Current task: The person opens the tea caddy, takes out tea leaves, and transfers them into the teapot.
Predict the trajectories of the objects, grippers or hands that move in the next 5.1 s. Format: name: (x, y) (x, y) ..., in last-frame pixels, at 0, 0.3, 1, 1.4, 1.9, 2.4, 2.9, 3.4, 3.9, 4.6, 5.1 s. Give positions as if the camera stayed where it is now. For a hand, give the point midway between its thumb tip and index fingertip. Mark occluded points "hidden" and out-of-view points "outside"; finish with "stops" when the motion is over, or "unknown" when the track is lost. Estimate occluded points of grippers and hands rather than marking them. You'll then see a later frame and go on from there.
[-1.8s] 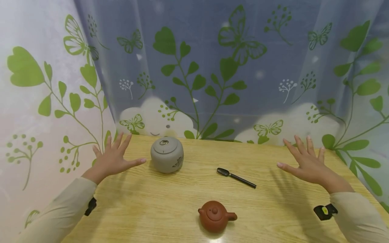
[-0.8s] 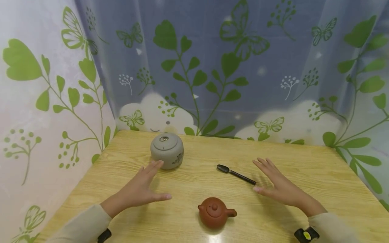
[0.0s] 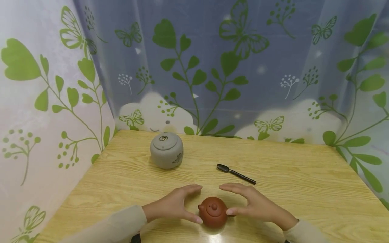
red clay teapot lid: (214, 208) (214, 208) (214, 208) (214, 208) (216, 207) (227, 197) (236, 198) (236, 202) stops
left hand: (202, 198) (207, 201) (212, 204) (211, 204) (211, 203) (211, 203) (211, 203) (211, 203) (211, 203) (208, 190) (187, 161)
right hand: (221, 194) (215, 200) (212, 203) (211, 202) (215, 199) (226, 191) (233, 192) (233, 196) (233, 196) (230, 183) (214, 163)

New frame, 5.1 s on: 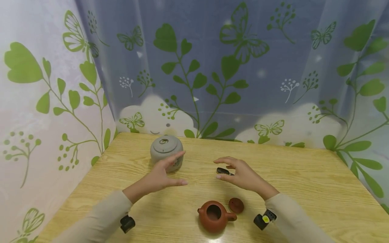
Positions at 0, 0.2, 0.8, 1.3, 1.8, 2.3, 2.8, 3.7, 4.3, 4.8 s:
grey tea caddy lid: (165, 144) (165, 144) (165, 144) (165, 144) (164, 144) (164, 144) (164, 143) (166, 141) (184, 143) (200, 157)
left hand: (187, 164) (175, 154) (155, 145) (156, 147) (160, 147) stops
right hand: (214, 166) (206, 159) (183, 142) (169, 140) (168, 142) (168, 141) (167, 142) (168, 138) (186, 140) (201, 154)

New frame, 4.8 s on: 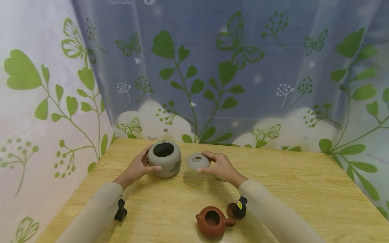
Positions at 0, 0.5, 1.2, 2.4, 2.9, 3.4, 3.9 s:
grey tea caddy lid: (198, 161) (197, 176) (194, 185) stops
right hand: (199, 158) (199, 172) (195, 180) (196, 180) (209, 168) (231, 169) (237, 178)

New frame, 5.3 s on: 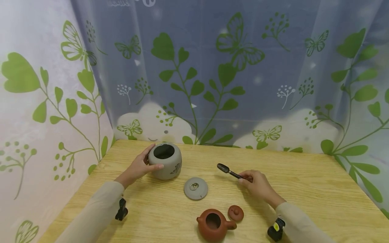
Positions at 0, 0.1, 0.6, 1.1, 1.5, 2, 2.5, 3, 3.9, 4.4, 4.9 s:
black tea scoop: (236, 175) (235, 173) (228, 160) (217, 153) (207, 147) (190, 145) (178, 146) (175, 150) (172, 150) (174, 152) (175, 151)
right hand: (236, 176) (236, 174) (230, 161) (222, 149) (213, 142) (198, 142) (185, 142) (176, 145) (172, 150) (174, 150) (177, 147)

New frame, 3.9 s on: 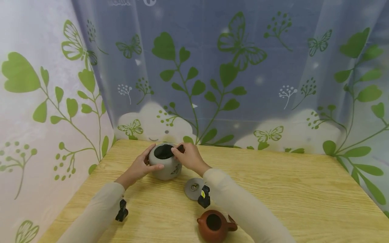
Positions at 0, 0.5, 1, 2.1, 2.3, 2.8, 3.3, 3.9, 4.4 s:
black tea scoop: (173, 151) (174, 153) (175, 152) (172, 153) (172, 153) (174, 153) (177, 152) (181, 150) (184, 149)
right hand: (173, 150) (174, 150) (178, 147) (173, 150) (173, 150) (177, 148) (181, 146) (187, 146) (190, 144)

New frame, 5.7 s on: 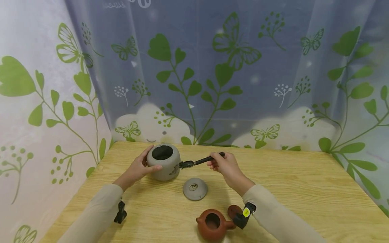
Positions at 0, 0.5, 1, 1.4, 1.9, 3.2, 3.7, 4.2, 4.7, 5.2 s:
black tea scoop: (202, 161) (214, 175) (225, 190) (228, 199) (228, 201) (225, 200) (215, 189) (204, 172) (193, 156) (184, 144)
scoopful of dark tea leaves: (186, 164) (197, 180) (208, 198) (214, 211) (214, 217) hidden (212, 223) stops
right hand: (210, 154) (219, 166) (228, 179) (231, 187) (229, 190) (226, 187) (219, 177) (210, 163) (200, 148) (191, 139)

